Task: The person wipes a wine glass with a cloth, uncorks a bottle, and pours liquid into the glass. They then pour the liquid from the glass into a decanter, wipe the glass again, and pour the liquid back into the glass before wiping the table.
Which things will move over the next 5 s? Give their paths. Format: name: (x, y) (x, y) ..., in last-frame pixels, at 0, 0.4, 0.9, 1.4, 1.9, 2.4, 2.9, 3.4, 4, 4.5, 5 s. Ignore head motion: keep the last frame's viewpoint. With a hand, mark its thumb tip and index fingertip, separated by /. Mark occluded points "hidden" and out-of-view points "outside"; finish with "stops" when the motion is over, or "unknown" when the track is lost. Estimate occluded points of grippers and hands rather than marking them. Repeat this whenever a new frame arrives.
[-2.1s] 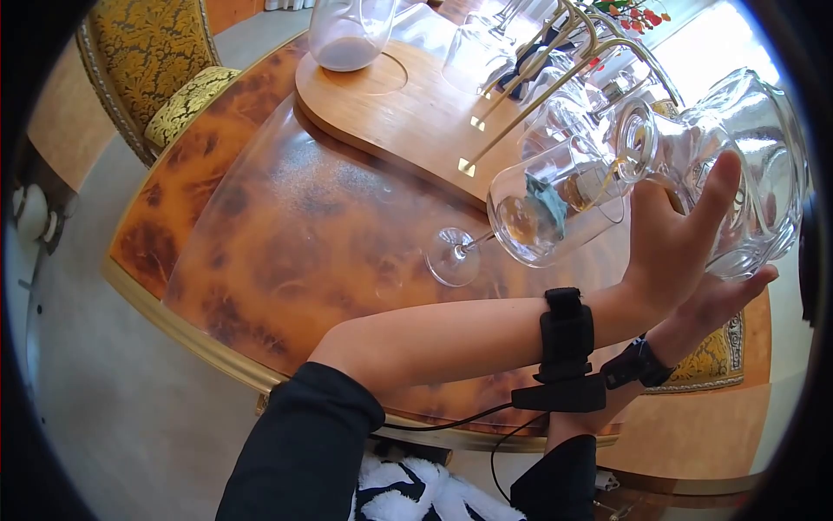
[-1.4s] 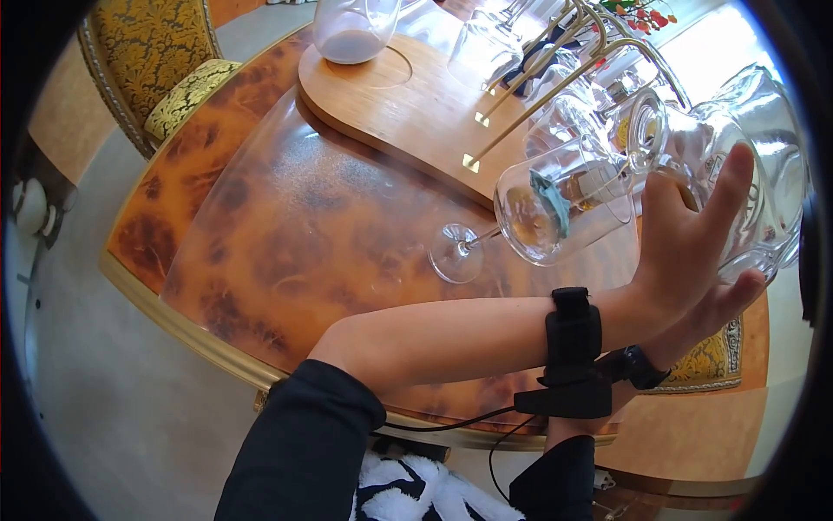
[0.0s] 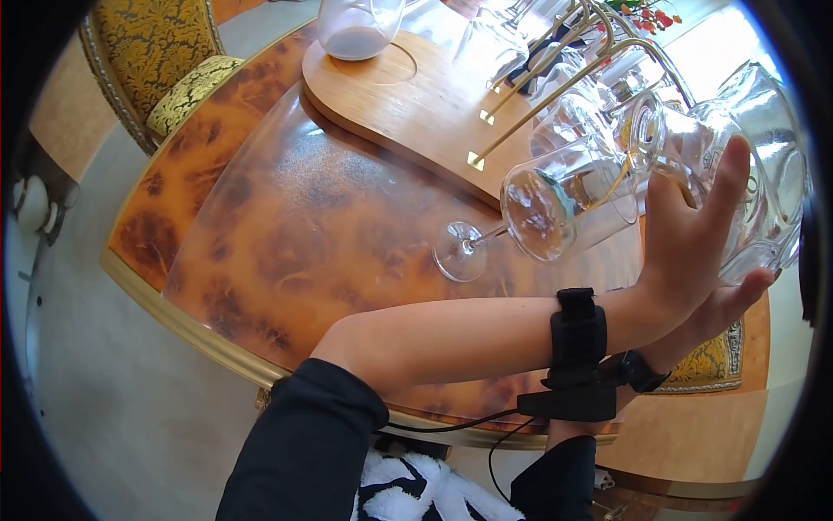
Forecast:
leaf-shaped clear glass bottle: (745, 167) (743, 167) (744, 169) (743, 169) (743, 171) (745, 169) (741, 168) (758, 163) (759, 151) (760, 146) (759, 141)
left hand: (776, 278)/(727, 149) (774, 275)/(718, 140) (776, 286)/(723, 151) (767, 259)/(712, 146) (757, 240)/(702, 145) (750, 225)/(692, 139) (748, 218)/(703, 154) (728, 149)/(694, 121) (693, 127)/(697, 142) (676, 122)/(688, 134) (668, 117)/(685, 126)
right hand: (663, 176)/(720, 139) (664, 169)/(725, 129) (666, 170)/(727, 131) (675, 174)/(731, 140) (671, 175)/(725, 137) (664, 184)/(705, 127) unknown

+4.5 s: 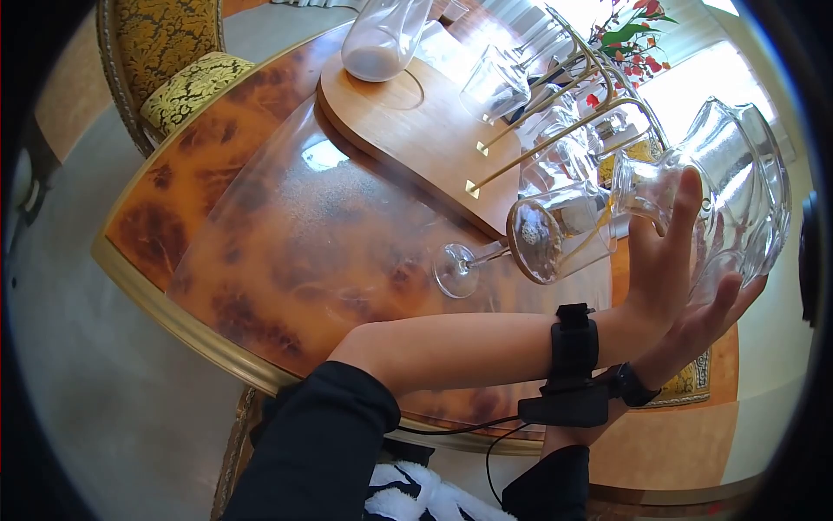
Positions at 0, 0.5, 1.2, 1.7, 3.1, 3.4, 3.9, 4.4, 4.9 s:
leaf-shaped clear glass bottle: (724, 193) (723, 190) (720, 186) (719, 181) (713, 163) (707, 156) (702, 153) (697, 154) (695, 151)
left hand: (657, 178)/(664, 181) (652, 175)/(663, 175) (659, 184)/(674, 182) (656, 181)/(674, 178) (637, 162)/(659, 159) (571, 146)/(615, 149) (533, 147)/(585, 152) (621, 168)/(636, 173) (607, 162)/(634, 170)
right hand: (691, 222)/(740, 208) (718, 253)/(751, 224) (737, 257)/(770, 236) (736, 248)/(776, 233) (740, 225)/(780, 202) (736, 219)/(779, 185) (735, 214)/(781, 172) (726, 203)/(776, 150) (726, 200)/(774, 145)

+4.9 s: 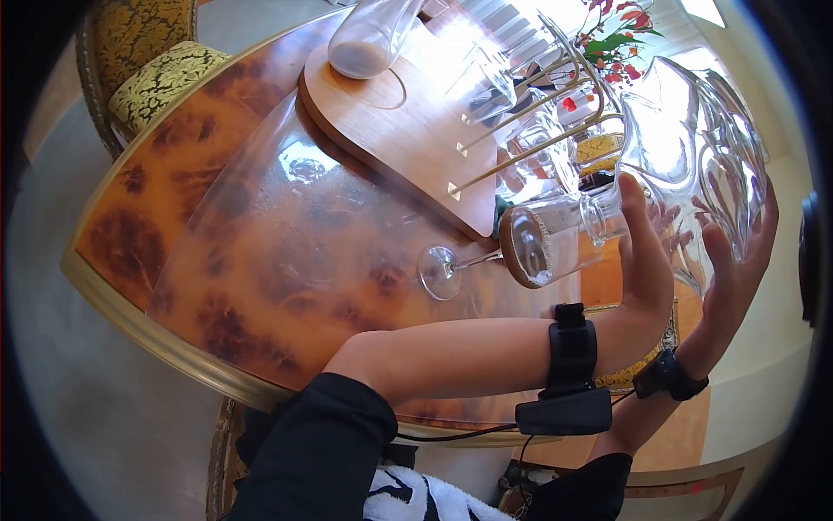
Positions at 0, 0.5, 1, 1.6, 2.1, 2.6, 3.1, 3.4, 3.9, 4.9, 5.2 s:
leaf-shaped clear glass bottle: (683, 175) (694, 190) (682, 254) (600, 329) (589, 326) (579, 326) stops
black-topped cork stopper: hidden hidden hidden hidden (593, 324) (593, 324) (577, 310) (649, 301) (634, 295) (627, 297) (622, 301)
left hand: (609, 183)/(621, 183) (636, 182)/(638, 180) (706, 248)/(674, 220) (621, 342)/(615, 311) (608, 327)/(604, 301) (601, 330)/(592, 297) (607, 327)/(591, 289) (606, 328)/(588, 292) (605, 327)/(587, 293) (602, 322)/(587, 291) (597, 324)/(585, 295)
right hand: (709, 220)/(755, 172) (715, 239)/(755, 208) (668, 306)/(646, 264) (566, 351)/(544, 332) (550, 348)/(526, 352) (616, 335)/(603, 329) (569, 313)/(572, 301) (654, 307)/(657, 297) (635, 308)/(646, 299) (649, 304)/(642, 299) (669, 256)/(646, 258)

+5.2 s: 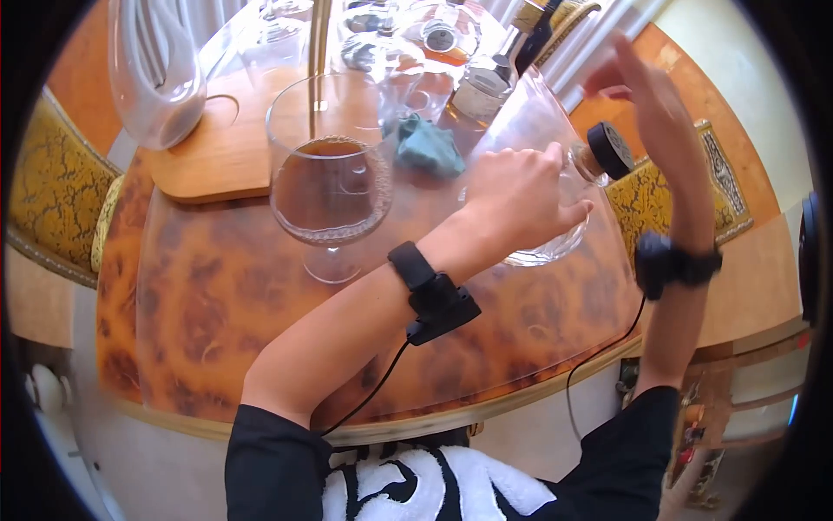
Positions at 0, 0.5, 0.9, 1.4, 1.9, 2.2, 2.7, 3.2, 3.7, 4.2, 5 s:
leaf-shaped clear glass bottle: (541, 224) (536, 226) (538, 228) (537, 229) (537, 225) (536, 224) (547, 224) (560, 178) (589, 153) (580, 161) (610, 163)
black-topped cork stopper: (605, 152) (605, 152) (605, 152) (605, 152) (605, 152) (605, 152) (591, 159) (609, 131) (629, 121) (623, 125) (637, 124)
teal cloth: (427, 146) (427, 146) (427, 146) (427, 146) (427, 146) (427, 146) (427, 146) (427, 146) (427, 146) (427, 146) (415, 162)
left hand: (578, 211)/(543, 175) (583, 208)/(545, 169) (576, 212)/(533, 195) (577, 208)/(535, 189) (581, 210)/(538, 191) (575, 212)/(534, 191) (530, 267)/(530, 184) (405, 338)/(396, 315) (405, 336)/(395, 314) (382, 347)/(382, 330) (205, 203)/(225, 202)
right hand: (614, 47)/(596, 75) (514, 65)/(534, 119) (510, 73)/(539, 111) (505, 73)/(533, 121) (514, 54)/(507, 80) (524, 50)/(525, 68) (542, 172)/(548, 161) (576, 133)/(584, 135) (607, 116)/(612, 127) (600, 123)/(604, 130) (429, 180)/(413, 163)

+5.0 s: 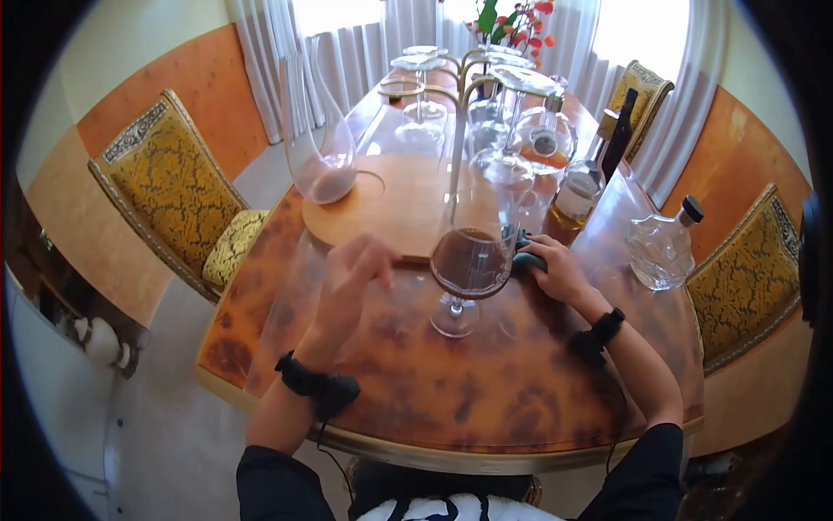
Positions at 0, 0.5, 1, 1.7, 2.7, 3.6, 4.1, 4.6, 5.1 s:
clear stemmed wine glass: (474, 251) (474, 252) (441, 260) (428, 247) (405, 227) (405, 235) (409, 238) (408, 238) (413, 247)
teal cloth: (523, 253) (486, 376) (581, 252) (538, 258) stops
clear stemmed wine glass: (501, 177) (501, 177) (501, 177) (501, 177) (533, 149) (645, 176) (550, 282) (536, 291) (521, 303)
left hand: (382, 252)/(391, 257) (484, 320)/(487, 270) (450, 291)/(453, 277) (432, 287)/(440, 275) (415, 272)/(420, 256) (416, 276)/(425, 261) (422, 282)/(427, 263) (415, 280)/(423, 269) (407, 274)/(417, 264)
right hand: (533, 267)/(522, 253) (517, 386)/(495, 382) (593, 263)/(584, 246) (538, 237)/(553, 187) (543, 115)/(539, 115) (608, 246)/(612, 235) (508, 319)/(521, 309) (499, 328)/(505, 310) (507, 338)/(511, 314)

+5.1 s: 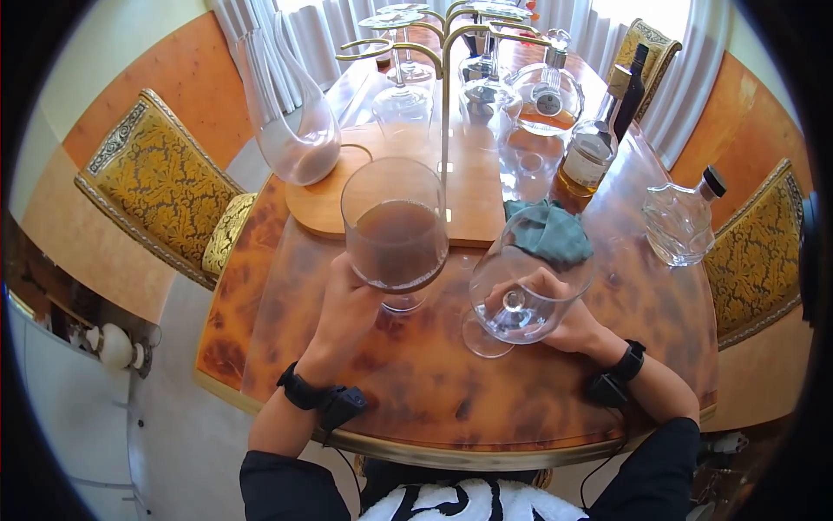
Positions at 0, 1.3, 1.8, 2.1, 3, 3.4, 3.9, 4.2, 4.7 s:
clear stemmed wine glass: (396, 234) (341, 220) (323, 220) (375, 226) (449, 184) (447, 184) (466, 182) (453, 184) (424, 172)
clear stemmed wine glass: (527, 287) (491, 286) (478, 278) (474, 276) (467, 274) (465, 274) (464, 274) (463, 274) hidden
left hand: (392, 264)/(404, 251) (284, 242)/(347, 211) (258, 253)/(308, 203) (352, 284)/(355, 208) (488, 275)/(389, 185) (491, 268)/(384, 191) (511, 275)/(396, 179) (490, 280)/(391, 163) (454, 275)/(372, 128)
right hand: (511, 329)/(516, 300) (522, 321)/(518, 293) stops

